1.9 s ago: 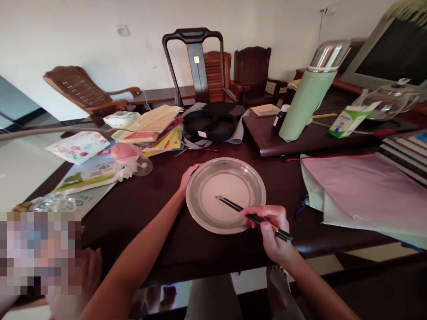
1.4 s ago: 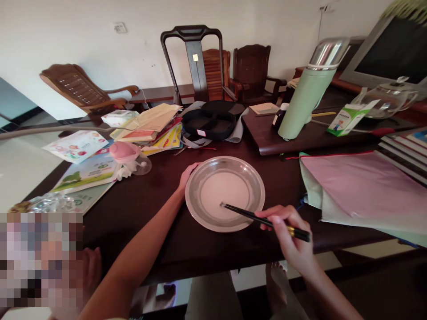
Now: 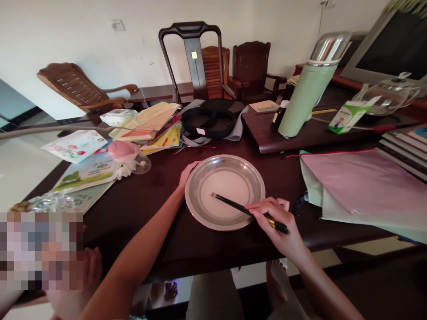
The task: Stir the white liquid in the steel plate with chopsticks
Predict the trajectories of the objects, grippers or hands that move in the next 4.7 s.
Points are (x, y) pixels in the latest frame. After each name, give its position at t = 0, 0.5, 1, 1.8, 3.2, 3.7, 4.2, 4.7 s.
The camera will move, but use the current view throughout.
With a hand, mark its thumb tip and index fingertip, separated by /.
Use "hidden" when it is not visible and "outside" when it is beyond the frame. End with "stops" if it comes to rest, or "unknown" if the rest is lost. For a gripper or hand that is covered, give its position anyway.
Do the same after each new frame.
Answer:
pair of black chopsticks: (250, 212) (275, 218) (278, 205) (282, 206) (282, 206) (251, 200) (278, 219) (277, 204)
right hand: (257, 213)/(254, 217) (278, 212)/(272, 218) (281, 203)/(276, 207) (285, 203)/(278, 207) (285, 200)/(276, 204) (254, 200)/(250, 205) (278, 209)/(271, 217) (280, 199)/(272, 202)

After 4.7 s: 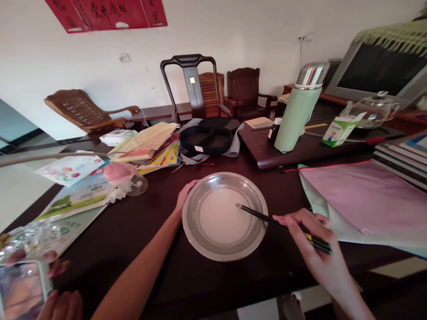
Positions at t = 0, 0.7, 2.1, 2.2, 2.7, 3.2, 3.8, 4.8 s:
pair of black chopsticks: (284, 227) (270, 224) (265, 223) (278, 227) (258, 232) (286, 244) (282, 230) (281, 242)
right hand: (286, 222)/(278, 225) (272, 223)/(266, 225) (268, 223)/(264, 227) (282, 223)/(275, 228) (264, 230)/(259, 237) (290, 232)/(282, 243) (287, 224)/(278, 230) (285, 230)/(277, 241)

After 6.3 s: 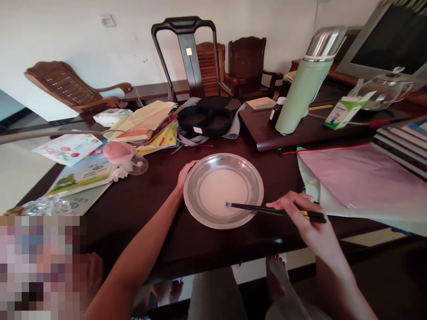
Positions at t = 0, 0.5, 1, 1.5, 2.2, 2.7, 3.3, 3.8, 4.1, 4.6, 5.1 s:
pair of black chopsticks: (276, 212) (272, 196) (247, 203) (282, 210) (286, 210) (262, 196) (247, 202) (281, 213) (247, 201) (260, 215) (282, 203)
right hand: (281, 202)/(273, 211) (276, 193)/(268, 196) (253, 200)/(249, 206) (286, 200)/(278, 209) (287, 200)/(279, 207) (265, 194)/(260, 198) (252, 200)/(248, 204) (283, 204)/(275, 212) (251, 201)/(248, 205) (266, 208)/(260, 216) (284, 198)/(277, 204)

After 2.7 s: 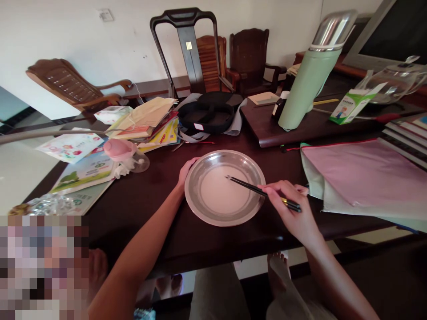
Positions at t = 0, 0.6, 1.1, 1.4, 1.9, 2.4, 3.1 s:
pair of black chopsticks: (264, 193) (248, 199) (284, 210) (248, 198) (262, 212) (284, 200) (279, 199)
left hand: (198, 158)/(202, 154) (197, 155)/(202, 155) (197, 156)/(202, 155) (197, 157)/(201, 155) (196, 156)/(200, 154) (196, 155)/(202, 155) (68, 270)/(81, 253)
right hand: (267, 191)/(262, 195) (253, 197)/(249, 202) (286, 201)/(278, 209) (253, 198)/(249, 202) (268, 205)/(261, 213) (286, 196)/(279, 201) (282, 194)/(275, 199)

